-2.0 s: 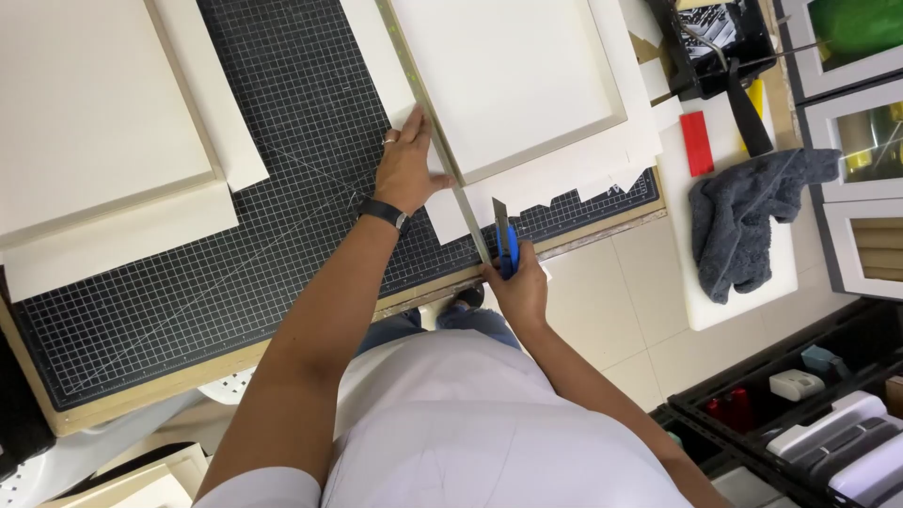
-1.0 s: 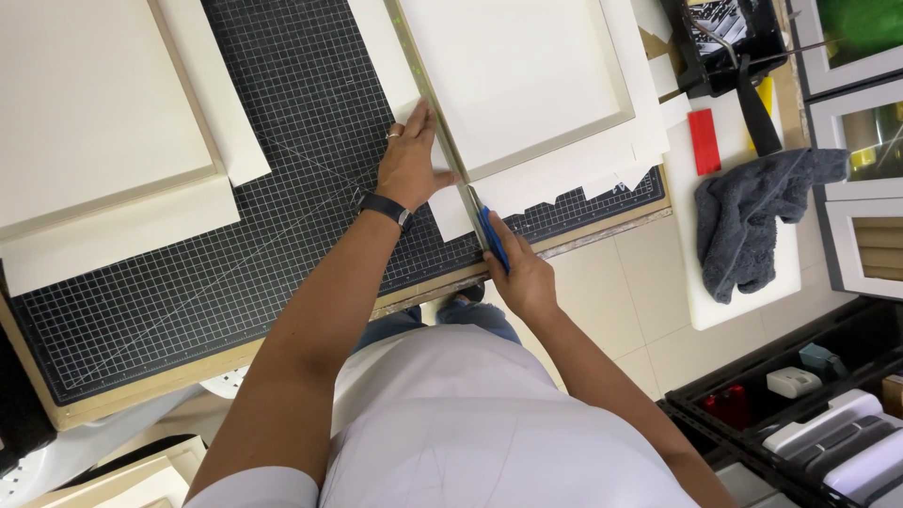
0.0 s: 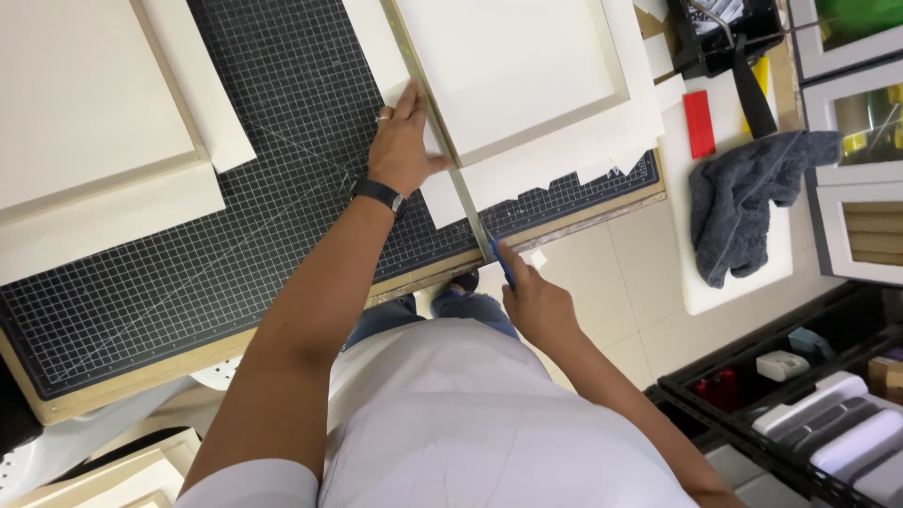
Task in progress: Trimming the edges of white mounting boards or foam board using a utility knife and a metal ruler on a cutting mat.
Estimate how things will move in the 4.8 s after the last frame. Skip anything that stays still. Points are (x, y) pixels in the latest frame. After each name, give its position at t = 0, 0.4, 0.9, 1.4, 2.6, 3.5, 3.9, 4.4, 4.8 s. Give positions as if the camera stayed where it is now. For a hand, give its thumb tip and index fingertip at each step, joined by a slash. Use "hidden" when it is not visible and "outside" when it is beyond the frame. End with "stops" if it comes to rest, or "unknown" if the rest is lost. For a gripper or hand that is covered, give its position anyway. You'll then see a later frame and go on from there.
blue utility knife: (502, 260) (480, 232) (513, 210) (634, 199) (625, 180) (546, 216) (554, 212) (552, 196) (544, 194)
L-shaped metal ruler: (426, 99) (423, 91) (424, 86) (573, 54) (579, 50) (528, 174) (530, 183) stops
white box tray with paper flaps: (508, 59) (502, 44) (502, 44) (456, 60) (400, 46) (400, 52) (395, 54) stops
left hand: (452, 165)/(420, 97) (453, 234)/(447, 200) (398, 188)/(416, 180) (474, 190)/(465, 181) (559, 78)/(554, 83) (513, 172)/(518, 165) (521, 178)/(524, 162) stops
right hand: (508, 289)/(502, 245) (466, 257)/(490, 239) (481, 251)/(473, 214) (585, 240)/(590, 193) (595, 206)/(600, 180) (529, 232)/(544, 222) (530, 226)/(552, 215) (545, 216)/(559, 174) (541, 219)/(551, 176)

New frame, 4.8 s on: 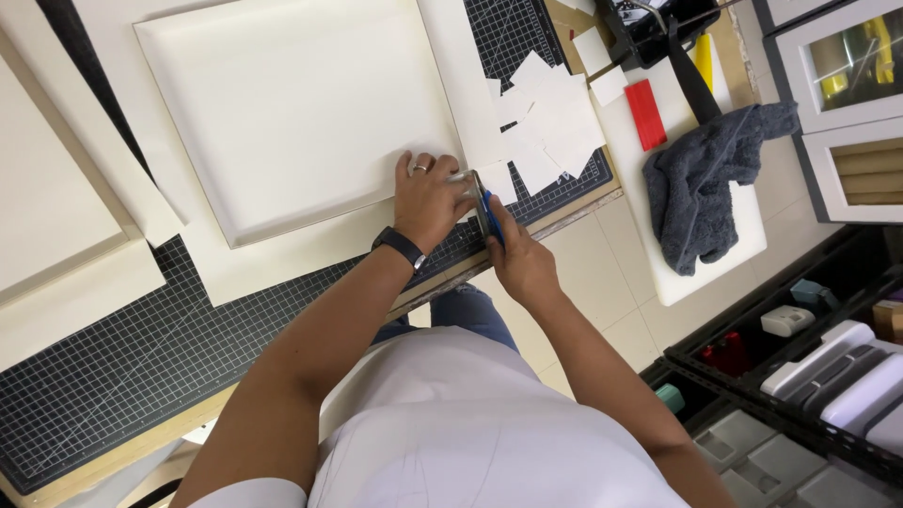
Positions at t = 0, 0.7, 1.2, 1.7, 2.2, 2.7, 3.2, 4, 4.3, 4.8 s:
blue utility knife: (490, 216) (531, 237) (535, 48) outside outside outside outside (547, 88) (528, 214) (554, 187)
L-shaped metal ruler: (477, 206) (481, 212) (478, 193) (478, 193) outside outside outside outside (488, 195) (523, 188)
white box tray with paper flaps: (299, 113) (298, 109) (305, 98) (300, 110) (299, 105) (302, 114) (302, 124) (306, 100) (310, 100) (325, 94)
left hand: (475, 200)/(470, 183) (472, 199)/(466, 179) (394, 8)/outside outside outside outside outside outside (318, 224)/(314, 188) (353, 219)/(367, 206)
right hand: (491, 241)/(494, 198) (529, 264)/(534, 221) (509, 87)/(528, 66) (462, 35)/(469, 4) (451, 26)/outside (437, 3)/outside (429, 14)/outside (527, 116)/(541, 115) (491, 243)/(524, 229) (534, 222)/(559, 202)

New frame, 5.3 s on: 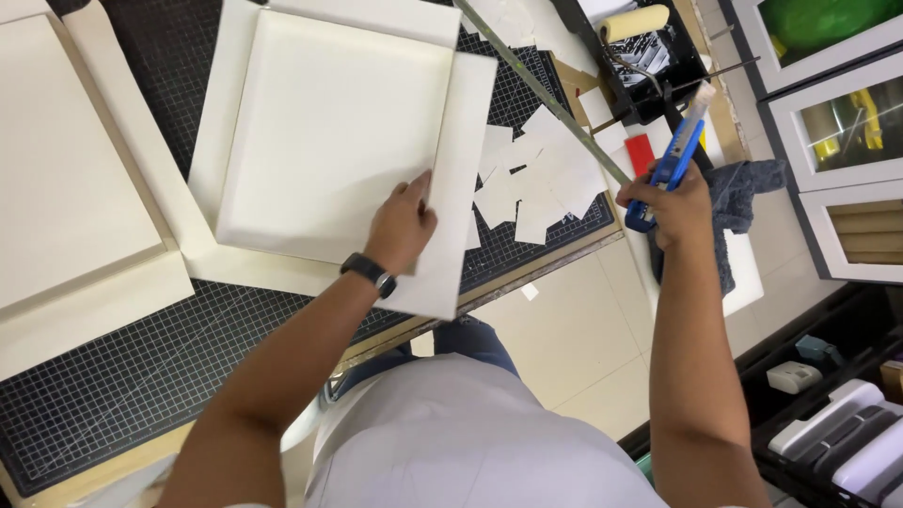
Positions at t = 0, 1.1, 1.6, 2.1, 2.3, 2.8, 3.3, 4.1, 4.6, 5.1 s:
blue utility knife: (672, 164) (523, 245) (525, 242) (509, 234) (502, 234) (498, 224) (527, 253) (529, 219) (540, 223) (550, 251)
L-shaped metal ruler: (543, 93) (466, 133) (480, 169) (477, 171) (478, 172) (480, 177) (482, 175) (464, 130) (457, 119) (459, 135)
white box tray with paper flaps: (339, 141) (336, 106) (337, 106) (337, 108) (338, 111) (340, 114) (342, 113) (352, 121) (345, 125) (339, 167)
left hand: (428, 213)/(428, 176) (466, 159)/(474, 169) (465, 154)/(468, 170) (467, 156)/(470, 168) (467, 154)/(468, 169) (464, 147)/(468, 168) (466, 147)/(469, 165) (297, 220)/(265, 176) (286, 226)/(256, 184) (282, 270)/(253, 228)
right hand: (622, 193)/(655, 171) (511, 258)/(525, 253) (514, 258)/(527, 248) (506, 253)/(511, 213) (502, 249)/(505, 210) (502, 246)/(502, 205) (523, 276)/(540, 230) (508, 255)/(536, 234) (521, 251)/(543, 240) (522, 280)/(550, 270)

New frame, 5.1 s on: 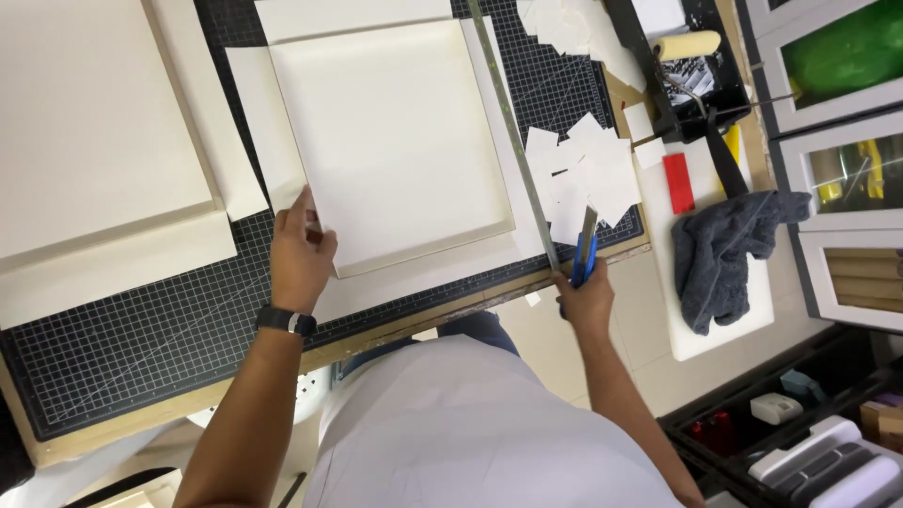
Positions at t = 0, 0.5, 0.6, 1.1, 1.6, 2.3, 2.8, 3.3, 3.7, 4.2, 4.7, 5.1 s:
blue utility knife: (584, 251) (651, 179) (631, 176) (552, 242) (484, 276) (489, 263) (476, 267) (466, 260) (461, 259) (476, 273) (479, 253) (454, 254)
L-shaped metal ruler: (512, 127) (538, 85) (523, 83) (452, 119) (405, 139) (414, 155) (416, 149) (417, 151) (417, 152) (418, 150) (416, 143) (398, 139)
white box tray with paper flaps: (392, 144) (421, 111) (436, 105) (478, 91) (476, 90) (486, 101) (489, 102) (489, 104) (489, 105) (492, 108) (486, 101) (486, 101)
left hand: (329, 237)/(305, 193) (370, 207)/(344, 164) (390, 197)/(364, 154) (437, 184)/(413, 140) (401, 159)/(404, 146) (435, 209)/(411, 155) (441, 217)/(413, 155) (442, 218)/(413, 155) (442, 219)/(413, 156) (440, 216)/(413, 153) (446, 261)/(433, 237) (435, 286)/(432, 252)
right hand: (553, 276)/(581, 269) (608, 212)/(608, 178) (584, 207)/(587, 173) (510, 270)/(517, 235) (455, 303)/(465, 278) (463, 297)/(486, 282) (470, 289)/(483, 246) (471, 285)/(472, 245) (468, 285)/(467, 244) (480, 301)/(471, 257) (463, 281)/(486, 261) (437, 289)/(462, 267)

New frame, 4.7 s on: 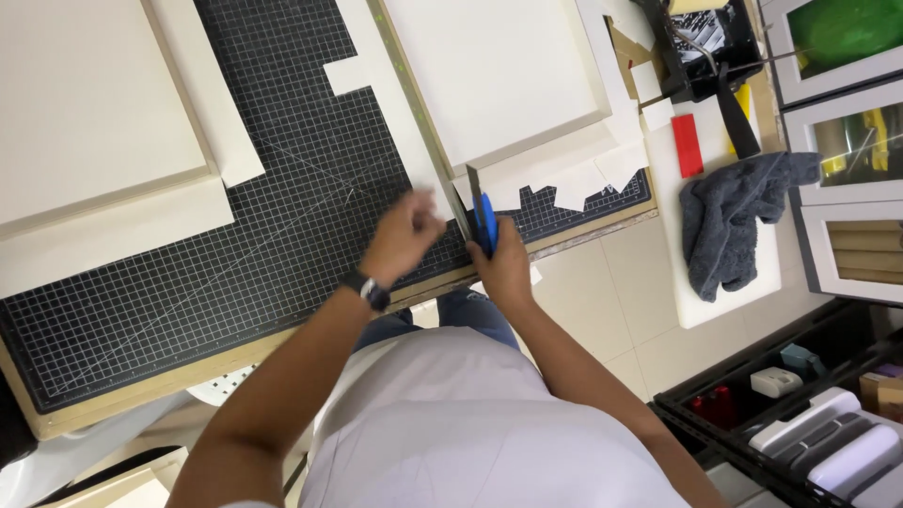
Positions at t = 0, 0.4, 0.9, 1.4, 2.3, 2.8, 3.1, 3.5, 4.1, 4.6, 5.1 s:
blue utility knife: (483, 217) (457, 218) (516, 196) (628, 217) (582, 201) (559, 201) (547, 199) (546, 201) (569, 201) (547, 195) (534, 188)
L-shaped metal ruler: (416, 102) (399, 96) (445, 92) (603, 86) (546, 84) (532, 185) (524, 187) (523, 185) (523, 203) stops
white box tray with paper flaps: (494, 56) (494, 56) (491, 38) (423, 57) (411, 55) (413, 44) (406, 47) (403, 51) stops
left hand: (449, 223)/(436, 200) (439, 251)/(435, 216) (440, 140)/(450, 140) (487, 181)/(475, 176) (533, 94)/(534, 105) (509, 164)/(514, 159) (511, 176)/(517, 170) (503, 169)/(507, 171) (525, 185)/(523, 171) (524, 187)/(522, 170) (530, 183)/(521, 172)
right hand: (467, 247)/(490, 226) (441, 254)/(465, 231) (483, 246)/(481, 192) (581, 245)/(600, 203) (558, 228)/(567, 200) (536, 225)/(560, 207) (527, 226)/(551, 208) (529, 227)/(552, 208) (545, 218)/(577, 201) (542, 217)/(558, 174) (537, 216)/(547, 172)

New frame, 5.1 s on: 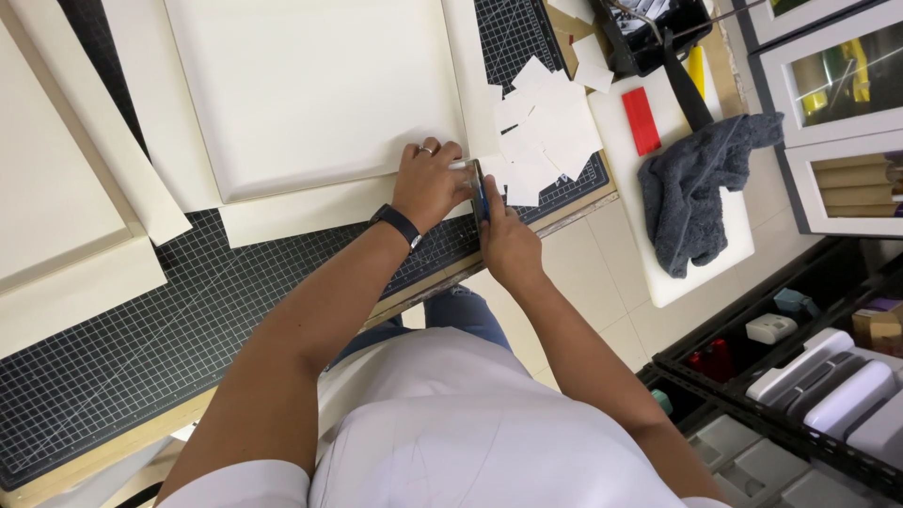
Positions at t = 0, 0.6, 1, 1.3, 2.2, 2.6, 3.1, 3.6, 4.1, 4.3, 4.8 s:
blue utility knife: (480, 196) (501, 217) (550, 172) (528, 69) outside outside outside outside (524, 127) (481, 167) (567, 103)
L-shaped metal ruler: (476, 206) (477, 207) (477, 209) (477, 209) outside outside outside outside outside outside outside
white box tray with paper flaps: (316, 79) (316, 74) (314, 71) (317, 56) (310, 88) (312, 89) (317, 93) (322, 96) (328, 70) (324, 59) (338, 119)
left hand: (478, 189)/(468, 178) (471, 191)/(467, 174) (475, 191)/(469, 174) (447, 34)/(454, 12) outside outside outside outside outside (418, 158)/(413, 131) (381, 219)/(390, 216)
right hand: (487, 225)/(490, 178) (504, 247)/(506, 199) (536, 197)/(559, 150) (508, 102)/(528, 91) outside outside outside (477, 23)/outside (494, 150)/(523, 137) (464, 206)/(490, 166) (551, 141)/(575, 116)

